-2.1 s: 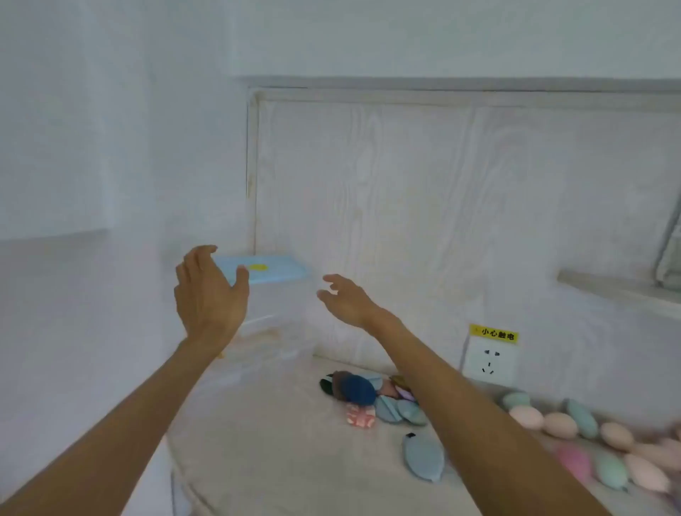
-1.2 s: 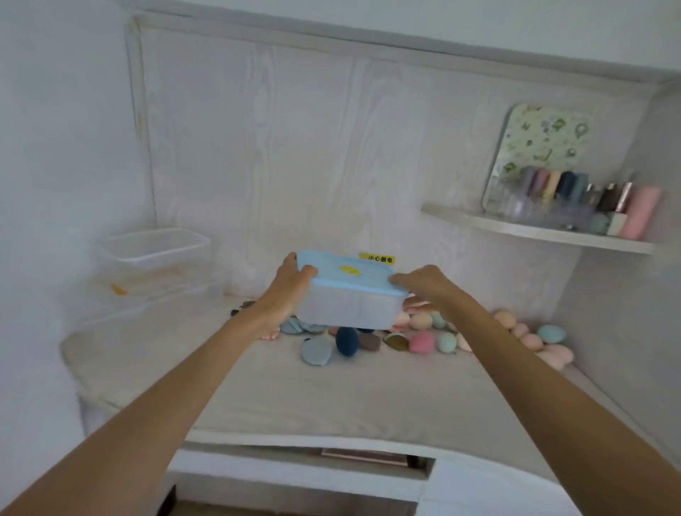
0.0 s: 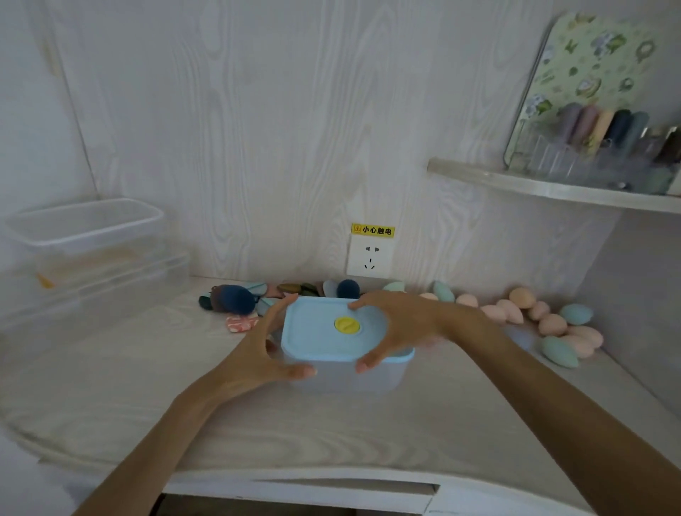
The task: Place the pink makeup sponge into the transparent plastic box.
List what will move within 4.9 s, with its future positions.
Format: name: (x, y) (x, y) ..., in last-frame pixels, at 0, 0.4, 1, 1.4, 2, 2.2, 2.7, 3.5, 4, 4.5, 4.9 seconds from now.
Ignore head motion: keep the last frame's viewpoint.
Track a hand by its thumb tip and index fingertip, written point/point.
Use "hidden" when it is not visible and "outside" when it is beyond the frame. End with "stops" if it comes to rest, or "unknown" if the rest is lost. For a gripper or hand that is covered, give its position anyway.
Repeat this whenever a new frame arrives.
transparent plastic box: (347, 360) (348, 356) (346, 348) (344, 350) (385, 350) (392, 349) (391, 353) stops
light blue lid: (345, 329) (352, 308) (317, 272) (307, 293) stops
pink makeup sponge: (480, 325) (480, 325) (480, 325) (480, 325) (480, 325) (478, 324) (383, 304) (345, 323) (341, 330) (345, 332) (347, 332)
pink makeup sponge: (399, 299) (399, 299) (399, 299) (399, 299) (399, 299) (399, 299) (399, 299) (399, 299) (399, 299) (399, 298) (399, 247)
left hand: (320, 372)/(303, 296) (323, 375)/(303, 303) (315, 375)/(299, 303) (313, 379)/(300, 300) (334, 310)/(338, 317) (344, 310)/(343, 320) (331, 309)/(337, 295) (352, 338)/(346, 299) (347, 333)/(351, 302) (350, 329)/(353, 306) (354, 330)/(354, 303)
right hand: (354, 364)/(345, 300) (357, 324)/(351, 308) (315, 234)/(310, 233) (362, 242)/(354, 244) (485, 316)/(480, 296) (485, 324)/(480, 316) (386, 308)/(385, 293) (353, 334)/(350, 323) (369, 337)/(342, 320) (412, 296)/(390, 286) (393, 254)/(404, 237)

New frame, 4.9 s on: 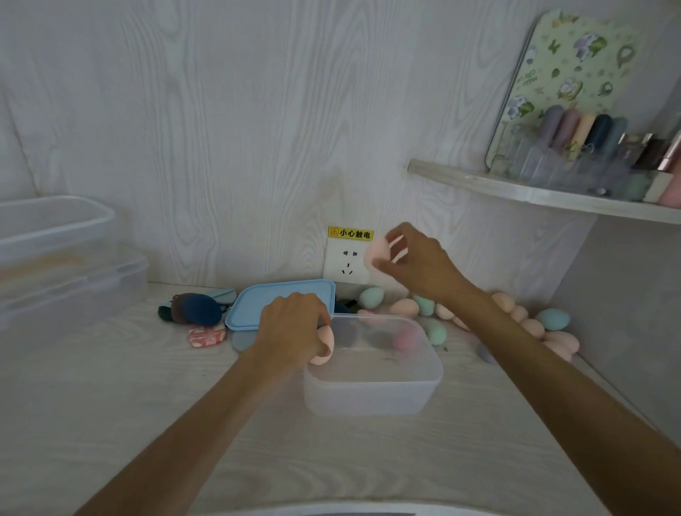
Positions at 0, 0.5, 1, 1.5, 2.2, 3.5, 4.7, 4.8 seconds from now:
transparent plastic box: (372, 367) (372, 367) (372, 367) (372, 367) (372, 367) (393, 386) (395, 399) (393, 396)
pink makeup sponge: (322, 345) (332, 355) (333, 353) (328, 353) (329, 351) (351, 378) hidden hidden
pink makeup sponge: (378, 253) (349, 348) (348, 347) (346, 348) (348, 349) (358, 356) (367, 377) (371, 377)
pink makeup sponge: (403, 309) (403, 309) (403, 309) (401, 306) (403, 266) (375, 352) (375, 358) (376, 359)
pink makeup sponge: (473, 321) (473, 321) (473, 321) (473, 321) (473, 321) (473, 321) (407, 343) (400, 343)
left hand: (330, 343)/(330, 313) (330, 344)/(332, 325) (329, 351)/(352, 325) (328, 346)/(361, 330) (331, 347)/(363, 333) (344, 363)/(383, 342) (368, 381)/(388, 337) (372, 378)/(386, 340)
right hand: (372, 261)/(384, 243) (353, 351)/(354, 334) (349, 357)/(352, 350) (391, 292)/(391, 297) (400, 277)/(406, 262) (405, 346)/(399, 332) (412, 346)/(417, 332) (403, 344)/(411, 329)

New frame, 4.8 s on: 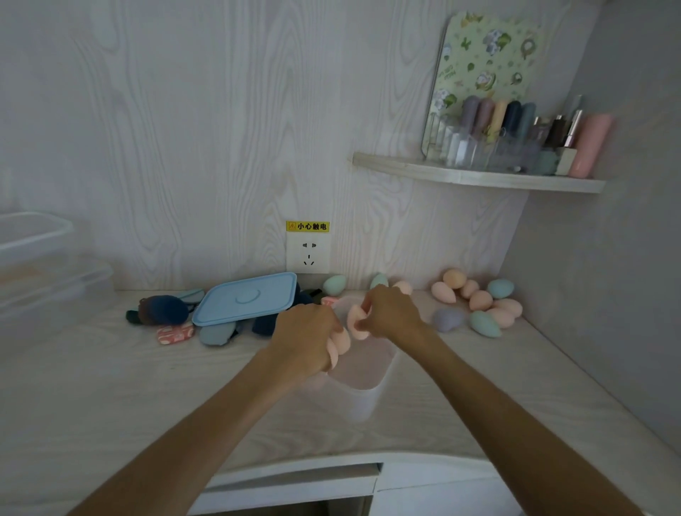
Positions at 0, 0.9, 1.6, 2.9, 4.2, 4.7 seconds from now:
transparent plastic box: (349, 367) (338, 368) (340, 352) (356, 361) (357, 352) (357, 352)
pink makeup sponge: (331, 354) (317, 349) (315, 347) hidden hidden hidden
pink makeup sponge: (342, 340) (326, 339) (320, 336) hidden hidden hidden
pink makeup sponge: (358, 321) (333, 319) (326, 321) hidden hidden hidden
pink makeup sponge: (402, 288) (402, 288) (400, 287) (341, 320) stops
pink makeup sponge: (443, 293) (443, 293) (443, 293) (443, 293) (437, 288) (430, 267)
left hand: (330, 354)/(342, 319) (331, 363)/(335, 324) (330, 355)/(326, 319) (347, 352)/(332, 322) (345, 356)/(335, 331) (345, 357)/(336, 331)
right hand: (359, 322)/(367, 308) (332, 327)/(342, 335) (413, 292)/(398, 276) (346, 313)/(346, 312) (438, 287)/(456, 283) (414, 275)/(428, 261)

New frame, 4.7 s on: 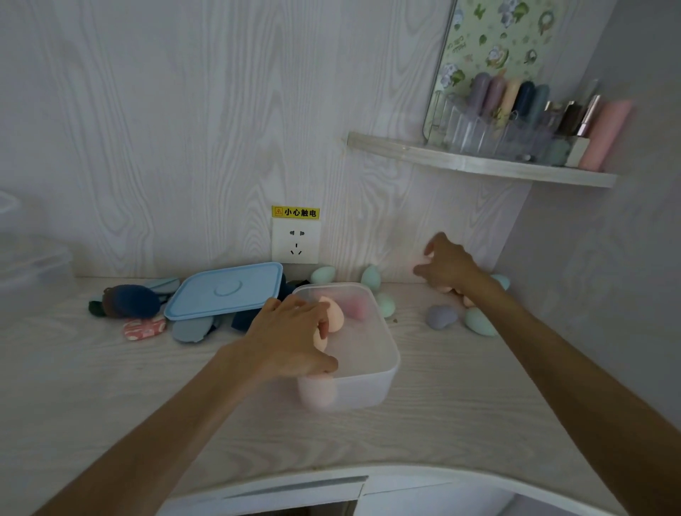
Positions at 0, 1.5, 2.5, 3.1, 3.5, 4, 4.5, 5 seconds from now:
pink makeup sponge: (428, 262) (333, 338) (334, 339) (334, 339) hidden hidden hidden hidden
pink makeup sponge: (500, 317) (500, 317) (434, 272) (339, 358) (333, 358) stops
left hand: (334, 358)/(325, 329) (337, 356)/(338, 316) (336, 357)/(338, 319) (344, 356)/(340, 316) (337, 335)/(337, 315) (334, 334)/(341, 318) stops
right hand: (410, 269)/(425, 254) (359, 316)/(348, 294) (429, 281)/(439, 260) (335, 359)/(339, 325) (340, 354)/(343, 330) (341, 356)/(342, 326) (490, 307)/(523, 288) (484, 305)/(503, 293)

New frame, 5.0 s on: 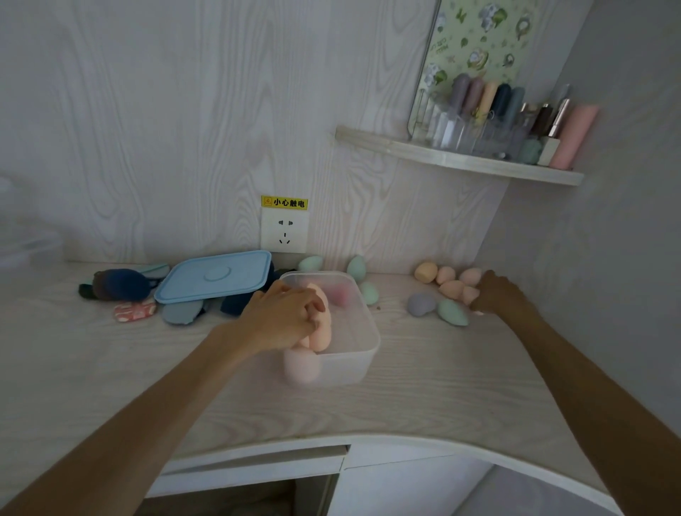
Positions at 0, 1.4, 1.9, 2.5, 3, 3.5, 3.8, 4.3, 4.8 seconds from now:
pink makeup sponge: (471, 295) (325, 357) stops
pink makeup sponge: (453, 289) (453, 289) (453, 289) (450, 287) (385, 252) (337, 294) (339, 304) (338, 306) (337, 298)
left hand: (316, 316)/(325, 302) (316, 315)/(329, 316) (332, 345)/(329, 323) (329, 333)/(325, 316) (329, 337)/(325, 320) (334, 336)/(323, 319) (336, 334)/(327, 314) stops
right hand: (462, 294)/(480, 283) (332, 348)/(327, 323) (340, 347)/(329, 328) (446, 285)/(453, 279) (382, 260)/(393, 239) (333, 294)/(341, 274) (334, 306)/(343, 288) (335, 304)/(343, 284) (440, 279)/(448, 268)

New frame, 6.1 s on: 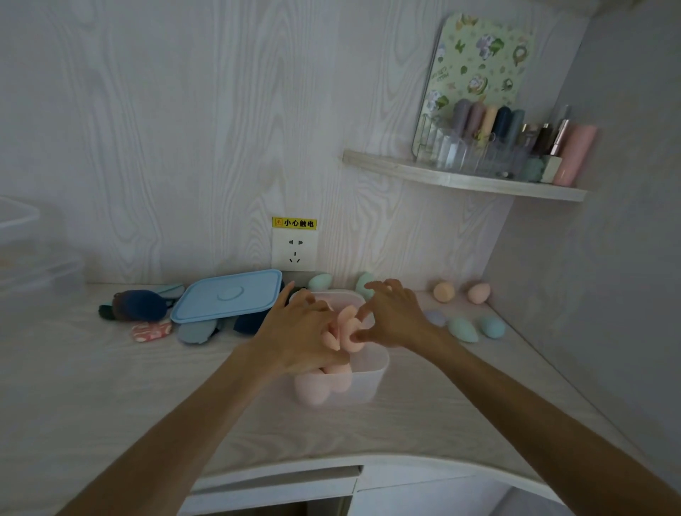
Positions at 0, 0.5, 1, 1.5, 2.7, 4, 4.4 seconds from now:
pink makeup sponge: (479, 293) (479, 293) (479, 293) (472, 295) (361, 352) stops
left hand: (350, 350)/(338, 327) (349, 353)/(343, 326) (348, 354)/(346, 328) (349, 354)/(345, 327) (353, 359)/(342, 334) (344, 354)/(364, 339) (344, 353)/(363, 337)
right hand: (350, 336)/(353, 316) (349, 337)/(360, 310) (346, 330)/(354, 313) (472, 300)/(469, 288) (350, 358)/(363, 328) (440, 277)/(432, 276) (433, 292)/(439, 285)

